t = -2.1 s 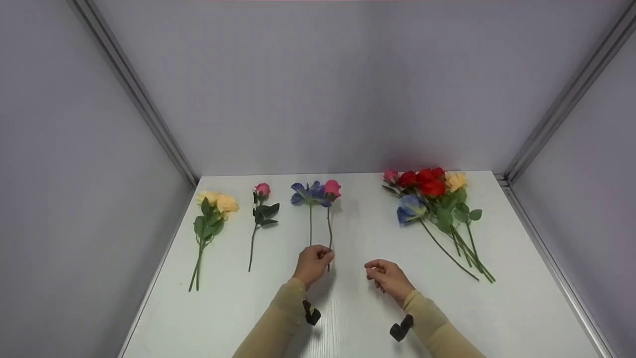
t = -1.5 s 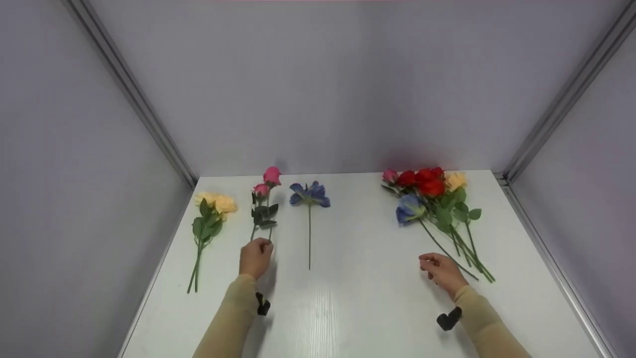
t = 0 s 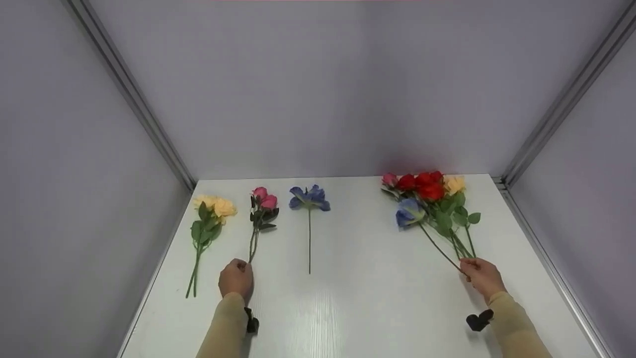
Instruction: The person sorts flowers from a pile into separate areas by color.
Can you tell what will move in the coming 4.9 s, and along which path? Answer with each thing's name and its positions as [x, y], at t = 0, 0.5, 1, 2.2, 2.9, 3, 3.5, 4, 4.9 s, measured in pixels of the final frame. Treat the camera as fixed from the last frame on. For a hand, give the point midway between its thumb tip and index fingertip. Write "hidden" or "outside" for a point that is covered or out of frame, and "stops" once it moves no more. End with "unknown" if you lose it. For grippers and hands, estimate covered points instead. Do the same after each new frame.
light blue iris: [419, 223] [419, 223] [419, 223] [418, 221] [417, 218] [416, 218] [405, 214] [371, 209] [339, 199]
left hand: [246, 266] [247, 266] [246, 266] [247, 266] [239, 263] [244, 261] [315, 262] [357, 282] [332, 265]
right hand: [459, 262] [468, 260] [468, 257] [464, 259] [442, 256] [436, 256] [400, 259] [365, 266] [356, 269]

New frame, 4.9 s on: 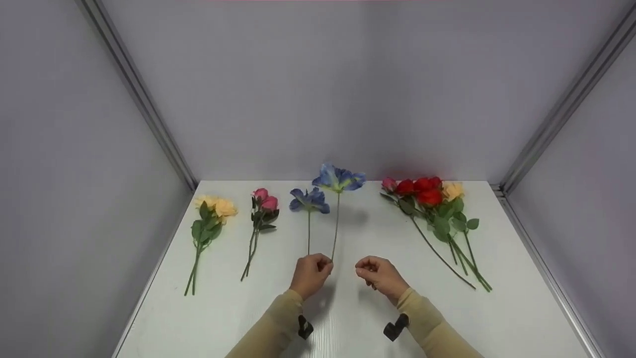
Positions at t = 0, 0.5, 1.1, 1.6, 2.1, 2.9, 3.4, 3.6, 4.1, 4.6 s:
light blue iris: [339, 201] [309, 207] [305, 214] [308, 214] [315, 215] stops
left hand: [331, 266] [309, 262] [307, 265] [308, 267] [310, 266] [307, 267] stops
right hand: [354, 270] [361, 275] [363, 277] [364, 278] [364, 279] [441, 248] [456, 249] [456, 251] [457, 250] [451, 237]

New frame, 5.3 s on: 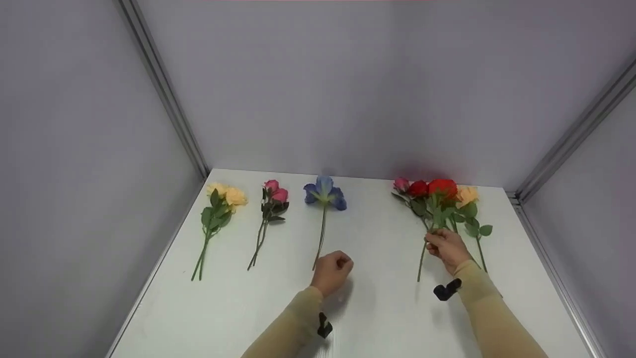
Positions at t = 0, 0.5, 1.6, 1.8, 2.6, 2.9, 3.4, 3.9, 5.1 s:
large red rose: [434, 221] [392, 221] [377, 225] [377, 225] [369, 220] [366, 221] [364, 222] [374, 223] [373, 223]
left hand: [350, 263] [383, 279] [369, 274] stops
right hand: [425, 235] [385, 240] [374, 250] [375, 250] [417, 243] [462, 247] [468, 258] [464, 261] [456, 243]

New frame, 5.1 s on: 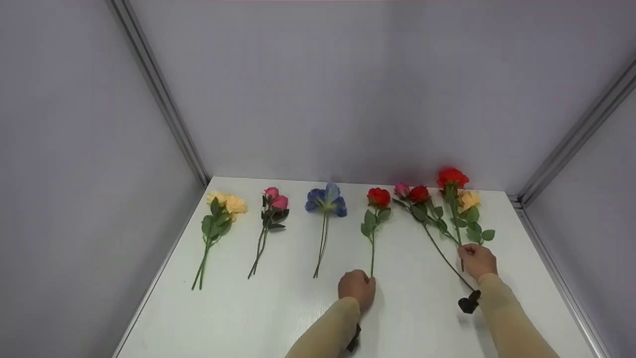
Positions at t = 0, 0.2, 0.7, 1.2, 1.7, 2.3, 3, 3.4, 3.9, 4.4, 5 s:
large red rose: [455, 212] [449, 205] [419, 201] [381, 213] [379, 220] [374, 223] [371, 223] stops
left hand: [370, 282] [368, 282] [375, 273] [386, 267] [382, 280] [376, 283] [370, 284] [369, 281] [371, 280] [370, 281] [359, 282]
right hand: [458, 249] [450, 245] [421, 245] [389, 260] [382, 268] [380, 273] [372, 276] [376, 276] [426, 270] [461, 276] [457, 278]

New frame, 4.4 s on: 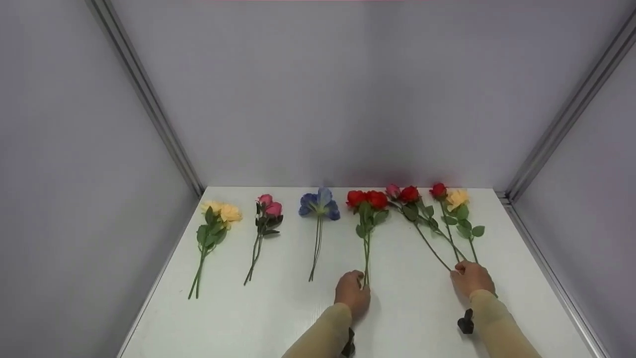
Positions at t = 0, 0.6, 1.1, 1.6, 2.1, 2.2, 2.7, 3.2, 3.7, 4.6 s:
long-stemmed pink rose: [415, 225] [415, 225] [412, 223] [390, 226] [383, 225] [386, 226] [396, 227] [401, 240] [375, 235] [277, 199]
left hand: [365, 281] [354, 282] [358, 280] [380, 286] [367, 290] [364, 291] [346, 296] [325, 282] [305, 275] [249, 266]
right hand: [453, 272] [450, 274] [429, 263] [383, 261] [374, 252] [376, 250] [372, 252] [354, 260] [364, 256] [441, 260]

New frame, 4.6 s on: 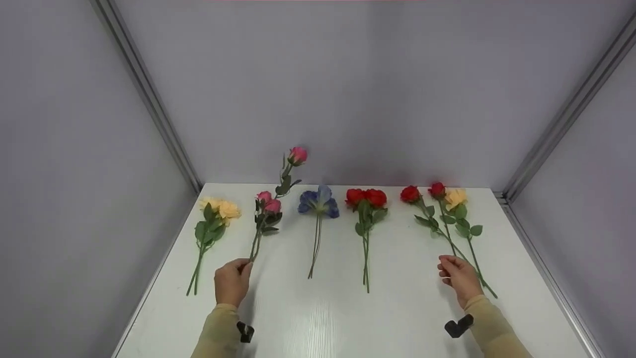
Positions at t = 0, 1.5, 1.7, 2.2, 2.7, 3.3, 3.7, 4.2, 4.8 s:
long-stemmed pink rose: [277, 196] [260, 220] stops
yellow rose: [468, 232] [468, 232] [468, 232] [468, 232] [470, 233] [472, 231] [481, 232] [485, 228] [485, 227]
left hand: [249, 263] [242, 280] [242, 280] [242, 280] [242, 281] [241, 281] [241, 280] [240, 280] [234, 280]
right hand: [440, 258] [481, 265] [477, 270] [478, 275] [483, 275] [484, 274] [488, 274] [496, 276] [489, 267]

